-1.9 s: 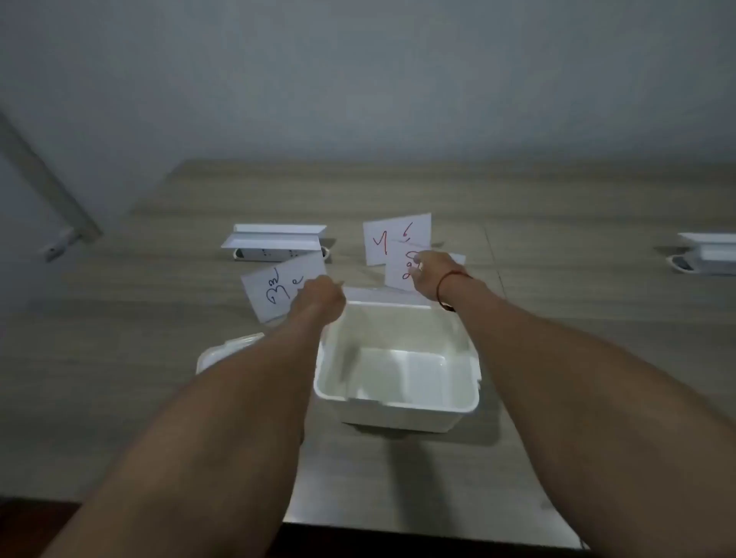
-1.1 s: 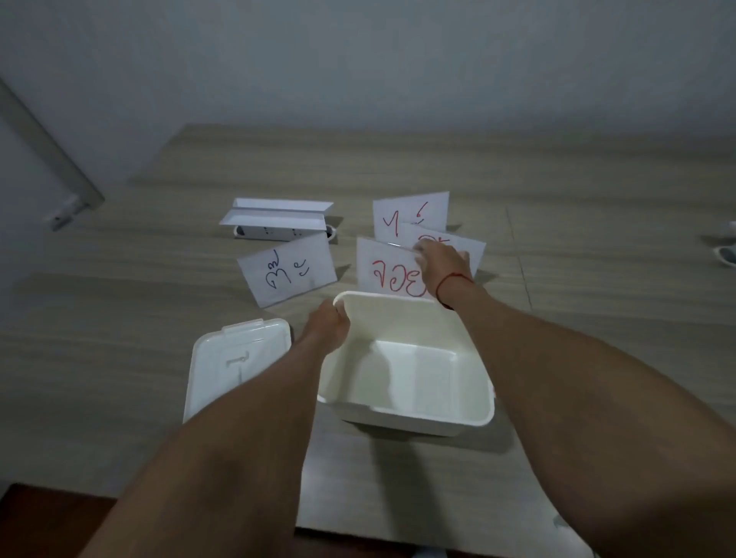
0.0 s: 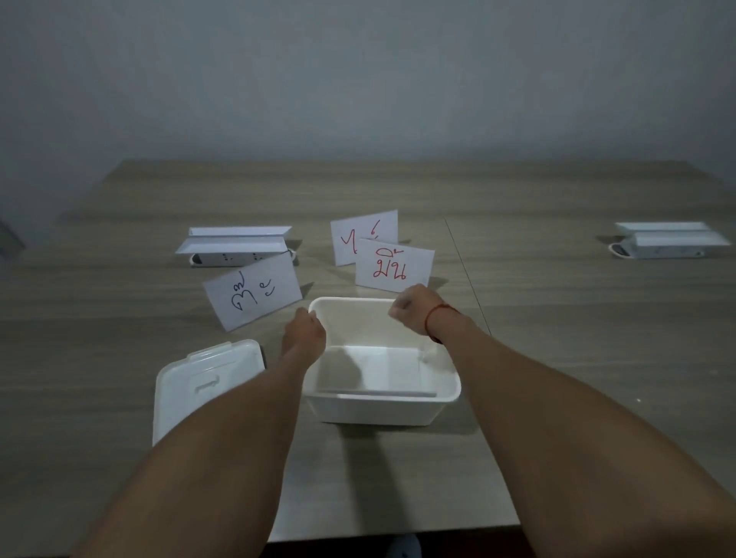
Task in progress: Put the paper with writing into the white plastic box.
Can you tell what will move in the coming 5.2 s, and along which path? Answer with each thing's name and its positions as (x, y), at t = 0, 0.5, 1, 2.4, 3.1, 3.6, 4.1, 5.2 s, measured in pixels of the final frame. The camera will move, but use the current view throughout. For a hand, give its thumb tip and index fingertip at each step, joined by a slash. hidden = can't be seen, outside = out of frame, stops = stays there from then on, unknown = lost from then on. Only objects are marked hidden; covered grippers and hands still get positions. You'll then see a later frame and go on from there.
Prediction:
white card with red writing มิ้น: (393, 267) (384, 253) (380, 252) (365, 343) (365, 343) (365, 343) hidden hidden
white card with blue writing: (253, 291) (253, 291) (253, 291) (252, 287) (245, 284) (300, 221) (363, 303) (337, 288)
white plastic box: (382, 361) (379, 311) (377, 310) (371, 316) (355, 295) (351, 295) (351, 295) (341, 280)
left hand: (310, 312)/(305, 320) (315, 266)/(313, 279) (315, 269)/(308, 273) (276, 263)/(267, 267) (255, 257)/(254, 262) (304, 183)/(300, 194) (359, 290)/(353, 297) (280, 244)/(280, 249)
right hand: (390, 314)/(393, 320) (398, 248)/(400, 243) (399, 243)/(391, 239) (375, 273)/(376, 257) (343, 253)/(341, 245) (406, 280)/(418, 267) (419, 297)/(422, 292) (370, 224)/(369, 214)

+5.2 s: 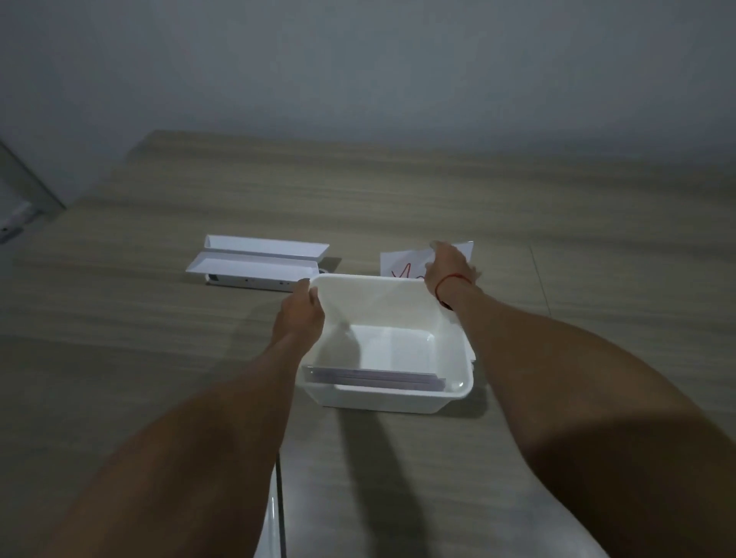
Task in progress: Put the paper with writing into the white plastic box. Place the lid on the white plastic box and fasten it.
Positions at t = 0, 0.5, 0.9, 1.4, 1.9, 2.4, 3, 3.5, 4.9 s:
white card with red writing ไอซ์: (423, 263) (415, 262) (434, 245) (430, 297) (408, 390) (407, 403) stops
white plastic box: (386, 343) (388, 339) (387, 344) (411, 370) (411, 372) (416, 371) (422, 396) (419, 428) (419, 428)
white plastic lid with handle: (271, 518) (271, 518) (271, 518) (271, 518) (271, 518) (271, 518) (271, 518) (238, 495) (288, 259)
left hand: (311, 286)/(310, 287) (314, 283)/(314, 285) (311, 297)/(308, 299) (326, 318)/(319, 318) (327, 323)/(327, 330) (332, 326)/(331, 330) (262, 339)/(254, 346) (139, 479)/(127, 487) (157, 295)/(172, 312)
right hand: (435, 264)/(434, 247) (430, 253)/(421, 250) (451, 226)/(443, 216) (451, 253)/(444, 256) (413, 375)/(410, 376) (480, 351)/(501, 342) (369, 317)/(394, 307) (240, 460)/(275, 444) (333, 269)/(359, 262)

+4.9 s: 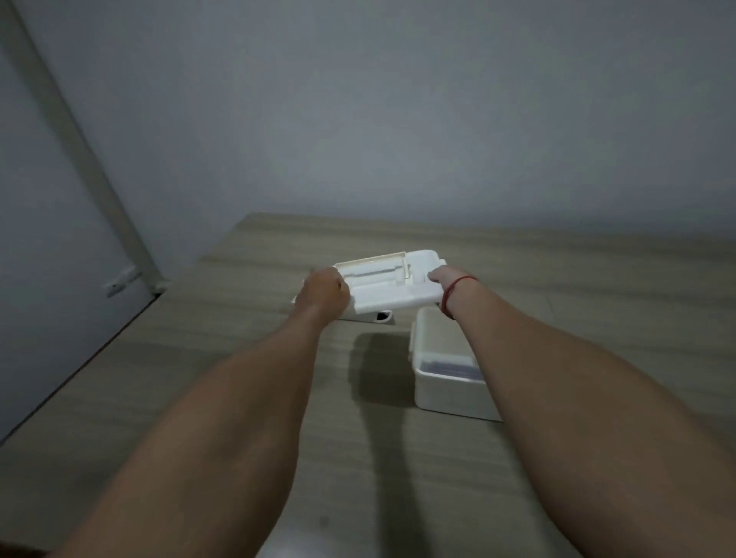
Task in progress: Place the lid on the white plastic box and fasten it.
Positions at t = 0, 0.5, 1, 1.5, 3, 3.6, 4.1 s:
white plastic lid with handle: (385, 282) (476, 299) (486, 337) (479, 344) stops
left hand: (339, 285)/(339, 298) (412, 289)/(398, 300) (429, 318)/(413, 324) (424, 324)/(412, 333) (421, 328)/(420, 339) (458, 311)/(414, 328) (451, 334)/(410, 321)
right hand: (424, 278)/(435, 279) (530, 294)/(547, 303) (551, 334)/(561, 347) (539, 341)/(550, 354) (538, 343)/(543, 350) (504, 312)/(539, 346) (497, 352)/(530, 345)

